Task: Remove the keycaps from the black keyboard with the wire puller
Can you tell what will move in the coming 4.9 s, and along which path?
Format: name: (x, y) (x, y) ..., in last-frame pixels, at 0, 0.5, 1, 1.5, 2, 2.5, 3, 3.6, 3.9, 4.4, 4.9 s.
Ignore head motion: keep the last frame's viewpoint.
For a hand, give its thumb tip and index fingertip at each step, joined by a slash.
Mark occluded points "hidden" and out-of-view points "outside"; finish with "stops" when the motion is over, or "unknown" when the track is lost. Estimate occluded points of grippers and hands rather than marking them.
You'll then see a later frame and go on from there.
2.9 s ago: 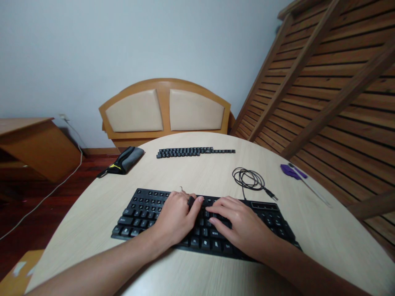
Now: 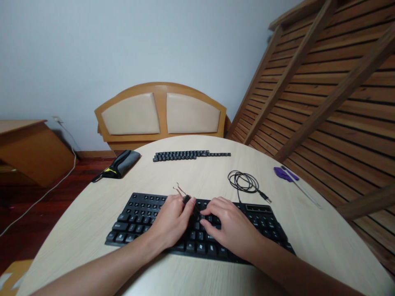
black keycap: hidden hidden hidden hidden (205, 207) (207, 188) (201, 164) (199, 157) stops
left hand: (195, 197)/(190, 215) (196, 202)/(192, 216) (194, 201)/(190, 220) (194, 199)/(190, 219) (192, 195)/(191, 211) (194, 198)/(195, 209) stops
right hand: (204, 220)/(202, 218) (205, 219)/(203, 218) (204, 218)/(202, 218) (205, 217)/(202, 217) (208, 210)/(205, 209) (211, 191)/(207, 188) (203, 164)/(202, 163) (200, 160)/(202, 156) (199, 159)/(199, 156) (201, 160)/(200, 153) (209, 196)/(208, 198)

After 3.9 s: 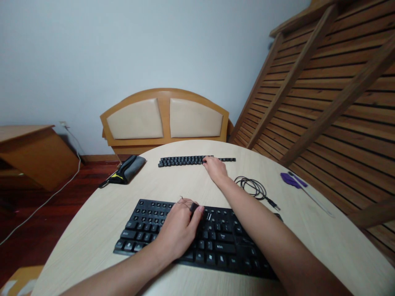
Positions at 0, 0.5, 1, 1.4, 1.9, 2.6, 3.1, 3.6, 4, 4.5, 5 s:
wire keycap puller: (194, 207) (193, 207) (194, 207) (194, 210) (197, 216) (197, 217) (198, 216) (198, 215) (199, 213) stops
left hand: (202, 206)/(202, 218) (202, 205)/(202, 218) (203, 206)/(202, 218) (203, 208)/(203, 219) (206, 214)/(205, 228) (206, 215)/(207, 222) (208, 216)/(210, 224) (208, 216)/(202, 228) (209, 213)/(204, 233) (207, 211)/(200, 234) (206, 209)/(198, 229)
right hand: (204, 164)/(204, 162) (206, 166)/(204, 158) (217, 204)/(216, 206) (221, 230)/(214, 212) (219, 233)/(211, 213) (218, 235)/(213, 226) (219, 233)/(214, 229) (218, 232)/(210, 225) (217, 232)/(211, 226) (219, 231)/(212, 227) (219, 227)/(213, 222)

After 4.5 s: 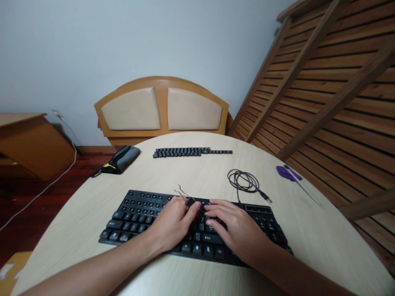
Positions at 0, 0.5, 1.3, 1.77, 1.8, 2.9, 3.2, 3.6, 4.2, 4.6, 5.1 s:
black keycap: hidden (207, 216) (211, 207) (212, 206) (212, 206) (211, 206) (212, 206) (212, 206) (213, 170) (207, 158) (203, 153)
left hand: (199, 201)/(191, 223) (197, 199)/(189, 218) (197, 197)/(197, 208) (196, 197)/(196, 200) (196, 197)/(196, 200) (195, 196)/(196, 201) stops
right hand: (210, 221)/(204, 217) (211, 217)/(205, 212) (215, 210)/(209, 206) (215, 208)/(210, 206) (215, 208)/(210, 206) (214, 209)/(210, 207) (215, 208)/(209, 206) (215, 209)/(211, 206) (216, 171)/(213, 169) (207, 156)/(209, 154) (205, 154)/(204, 154)

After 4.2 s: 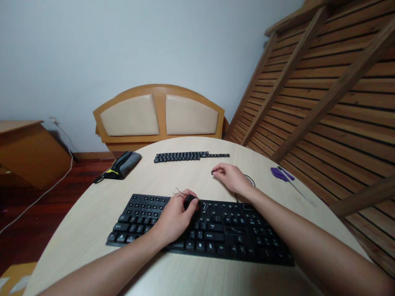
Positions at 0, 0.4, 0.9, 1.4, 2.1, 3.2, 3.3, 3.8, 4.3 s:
black keycap: (213, 173) (207, 161) (202, 157) stops
left hand: (197, 198)/(199, 203) (197, 198)/(198, 203) (197, 199)/(199, 204) (197, 198)/(199, 204) (197, 198)/(199, 199) (199, 210)/(202, 210) (197, 208)/(200, 207) (196, 208)/(201, 209) (197, 209)/(201, 211)
right hand: (215, 174)/(213, 172) (206, 160)/(208, 157) (204, 158)/(203, 158) (203, 158)/(202, 157) (214, 206)/(211, 197) (211, 236)/(205, 215) (211, 233)/(205, 215) stops

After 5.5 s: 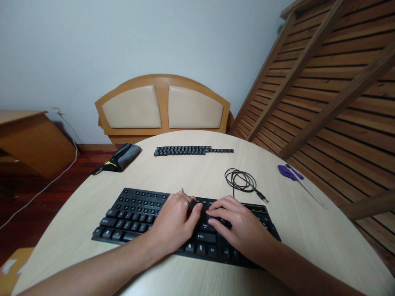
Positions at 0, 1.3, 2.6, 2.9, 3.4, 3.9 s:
wire keycap puller: (192, 203) (191, 199) (188, 195) (189, 196) stops
left hand: (201, 203)/(197, 217) (200, 198)/(196, 215) (197, 192)/(196, 210) (199, 193)/(198, 212) stops
right hand: (212, 220)/(206, 216) (213, 219)/(209, 217) (217, 208)/(214, 207) (216, 208)/(212, 206) (217, 209)/(212, 206) (217, 207)/(212, 202)

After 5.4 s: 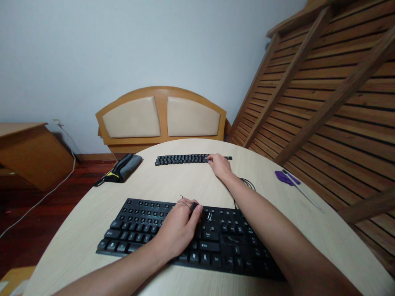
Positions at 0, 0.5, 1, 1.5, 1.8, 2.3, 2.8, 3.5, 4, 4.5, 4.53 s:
black keyboard: (191, 235) (191, 235) (191, 235) (191, 235) (191, 235) (192, 236) (176, 236) (171, 234) stops
right hand: (210, 162)/(208, 159) (209, 162)/(207, 159) (208, 162)/(206, 159) (208, 162)/(205, 159) (212, 163)/(208, 157) (222, 222)/(219, 198) (205, 245)/(201, 207) (208, 232)/(205, 223) stops

